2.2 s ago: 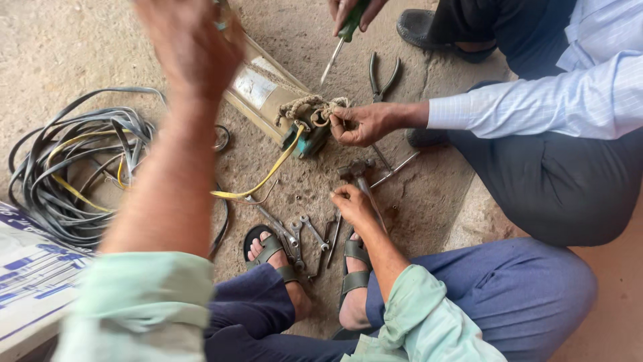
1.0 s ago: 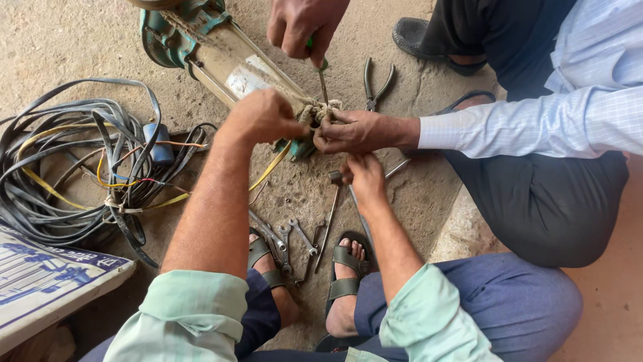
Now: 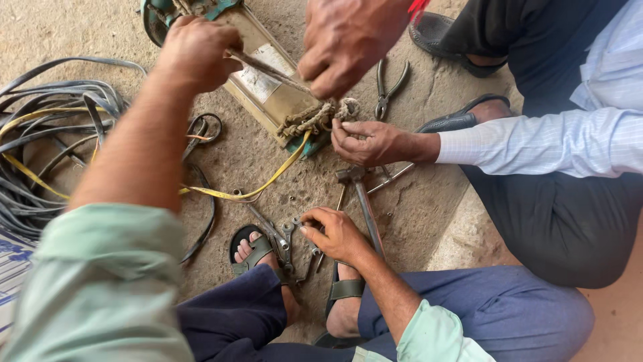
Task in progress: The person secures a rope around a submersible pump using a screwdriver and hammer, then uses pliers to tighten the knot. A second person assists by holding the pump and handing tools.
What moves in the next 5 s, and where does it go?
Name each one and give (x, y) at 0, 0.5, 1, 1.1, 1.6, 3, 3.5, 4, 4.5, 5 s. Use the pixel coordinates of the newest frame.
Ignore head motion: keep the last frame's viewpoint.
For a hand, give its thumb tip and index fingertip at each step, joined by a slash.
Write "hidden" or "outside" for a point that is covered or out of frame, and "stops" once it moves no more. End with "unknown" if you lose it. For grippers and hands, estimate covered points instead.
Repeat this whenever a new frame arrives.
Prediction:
knotted beige rope: (316, 117) hidden hidden hidden hidden hidden hidden hidden hidden (299, 99)
flat yellow cable: (259, 189) (259, 189) (259, 189) (259, 189) (238, 192) (283, 214) (282, 204) (281, 256) stops
left hand: (245, 66)/(241, 55) (318, 110)/(320, 79) (321, 94)/(312, 82) (345, 84)/(339, 70) (283, 119)/(269, 128) (294, 180)/(285, 182) (282, 177)/(275, 176) (244, 150)/(239, 142) (193, 119)/(191, 114) (279, 104)/(273, 94)
right hand: (304, 229)/(306, 219) (299, 224)/(302, 215) (338, 187)/(339, 179) (339, 184)/(341, 177) (354, 212)/(369, 202) (315, 184)/(326, 173) (480, 281)/(487, 273) (455, 248)/(458, 239) (322, 260)/(332, 249) (330, 278)/(341, 250)

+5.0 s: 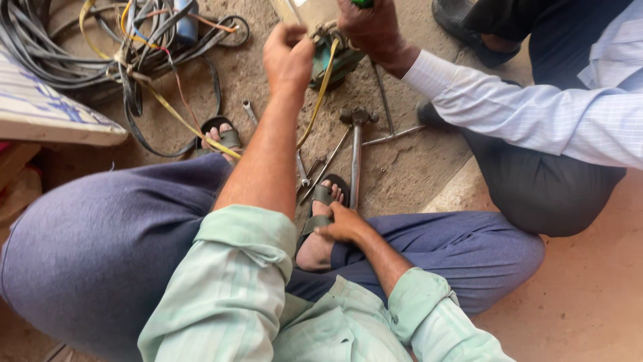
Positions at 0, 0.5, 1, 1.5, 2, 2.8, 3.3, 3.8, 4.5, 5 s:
pliers with grey and yellow handles: hidden hidden hidden hidden hidden hidden hidden hidden (260, 113) (353, 125)
knotted beige rope: (328, 34) (328, 29) (329, 25) (329, 20) (340, 20) (328, 29) stops
left hand: (308, 32)/(304, 22) (350, 17)/(342, 23) (344, 26)/(331, 27) (319, 29)/(304, 5) (312, 33)/(299, 17) (148, 213)/(127, 191) outside unknown
right hand: (309, 228)/(326, 208) (314, 214)/(325, 200) (317, 192)/(326, 176) (300, 178)/(305, 160) (312, 149)/(315, 133) (399, 145)/(398, 126) (382, 182)/(379, 160) (353, 195)/(356, 166) (371, 122)/(337, 117) (351, 123)/(348, 134)

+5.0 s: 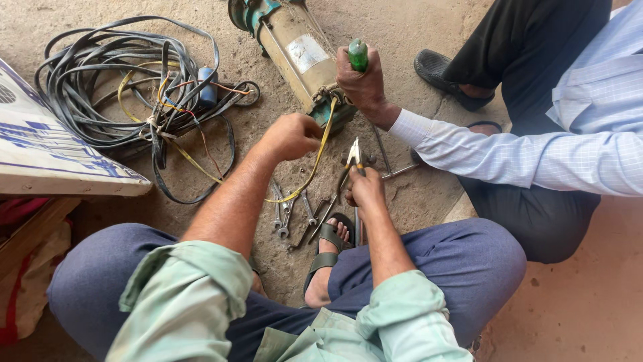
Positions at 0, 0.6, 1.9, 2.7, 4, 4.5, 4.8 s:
green-handled screwdriver: (358, 57) (358, 57) (358, 57) (373, 49) (375, 140) (379, 127) (378, 124)
pliers with grey and yellow handles: (354, 167) (381, 176) (371, 173) stops
knotted beige rope: (328, 96) (328, 96) (334, 82) (346, 86) (347, 89) (347, 81) (351, 82)
flat yellow cable: (286, 199) (294, 194) (251, 195) stops
left hand: (320, 148)/(322, 138) (338, 152)/(336, 154) (355, 95)/(352, 66) (362, 100)/(379, 51) (343, 100)/(340, 91) (345, 107)/(344, 86) (364, 112)/(353, 88)
right hand: (351, 165)/(350, 175) (372, 177)/(379, 177) (405, 109)/(414, 91) (388, 66)/(408, 48) (386, 177)/(398, 173) (406, 160)/(407, 144) (401, 162)/(404, 145)

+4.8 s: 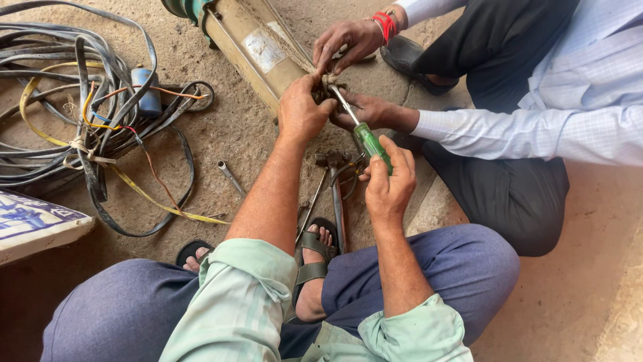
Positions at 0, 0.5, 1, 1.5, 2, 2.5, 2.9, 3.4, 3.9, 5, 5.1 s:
green-handled screwdriver: (362, 131) (360, 134) (349, 138) (351, 144) (359, 94) (367, 36) (371, 13) (350, 81) (358, 79) (361, 135) (361, 126)
knotted beige rope: (325, 81) (331, 86) (335, 92) (333, 89) (330, 86) (334, 83) (344, 78) (340, 88) (341, 90) (334, 85) (331, 83)
left hand: (331, 103)/(316, 78) (326, 102)/(323, 80) (321, 101)/(322, 83) (325, 92)/(320, 86) (326, 89)/(319, 74) (331, 95)/(326, 77) (336, 103)/(329, 83) (339, 100)/(334, 81) (337, 102)/(335, 80) (303, 100)/(298, 96) (324, 106)/(303, 97)
right hand: (378, 158)/(379, 139) (374, 160)/(380, 139) (352, 166)/(361, 141) (352, 166)/(358, 156) (333, 103)/(349, 94) (331, 57)/(346, 43) (339, 41)/(353, 19) (335, 90)/(341, 60) (327, 89)/(337, 82) (360, 149)/(373, 132) (365, 138)/(376, 124)

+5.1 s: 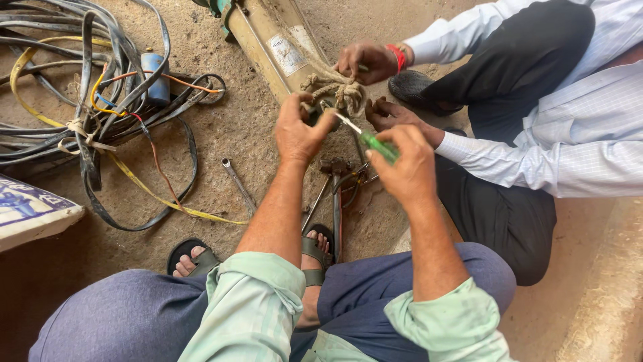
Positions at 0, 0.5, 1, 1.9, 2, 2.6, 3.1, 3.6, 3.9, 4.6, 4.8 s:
green-handled screwdriver: (366, 137) (363, 99) (364, 95) (357, 94) (360, 92) (349, 86) (337, 83) (338, 83) (340, 84) (329, 87) (331, 86)
knotted beige rope: (340, 90) (336, 97) (345, 102) (337, 109) (340, 107) (346, 105) hidden hidden hidden hidden (337, 106)
left hand: (330, 112)/(309, 100) (339, 122)/(318, 94) (339, 127)/(335, 102) (332, 132)/(326, 103) (332, 131)/(324, 101) (337, 106)/(330, 84) (334, 100)/(334, 81) (341, 98)/(339, 79) (334, 99)/(339, 81) (323, 101)/(325, 83) (324, 96)/(322, 84)
right hand: (371, 150)/(383, 137) (385, 93)/(396, 78) (417, 63)/(397, 79) (410, 48)/(392, 84) (409, 45)/(393, 80) (366, 28)/(362, 63) (341, 38)/(335, 30) (346, 29)/(341, 20) (356, 24)/(353, 16) (320, 14)/(322, 16) (288, 56)/(288, 48)

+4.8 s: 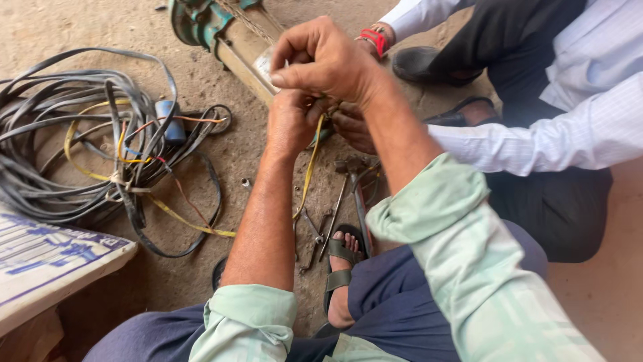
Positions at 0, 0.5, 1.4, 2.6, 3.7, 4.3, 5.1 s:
green-handled screwdriver: (323, 90) (326, 88) (324, 90) (327, 82) (323, 81) (333, 82) (328, 85)
left hand: (327, 99)/(323, 87) (333, 98)/(329, 76) (330, 98)/(326, 80) (336, 94)/(336, 62) (339, 91)/(339, 48) (348, 95)/(342, 73) (344, 91)/(342, 67)
right hand: (273, 74)/(273, 66) (285, 55)/(285, 50) (275, 40)/(280, 36) outside outside/(322, 4) (307, 8)/(312, 24) (293, 19)/(303, 20)

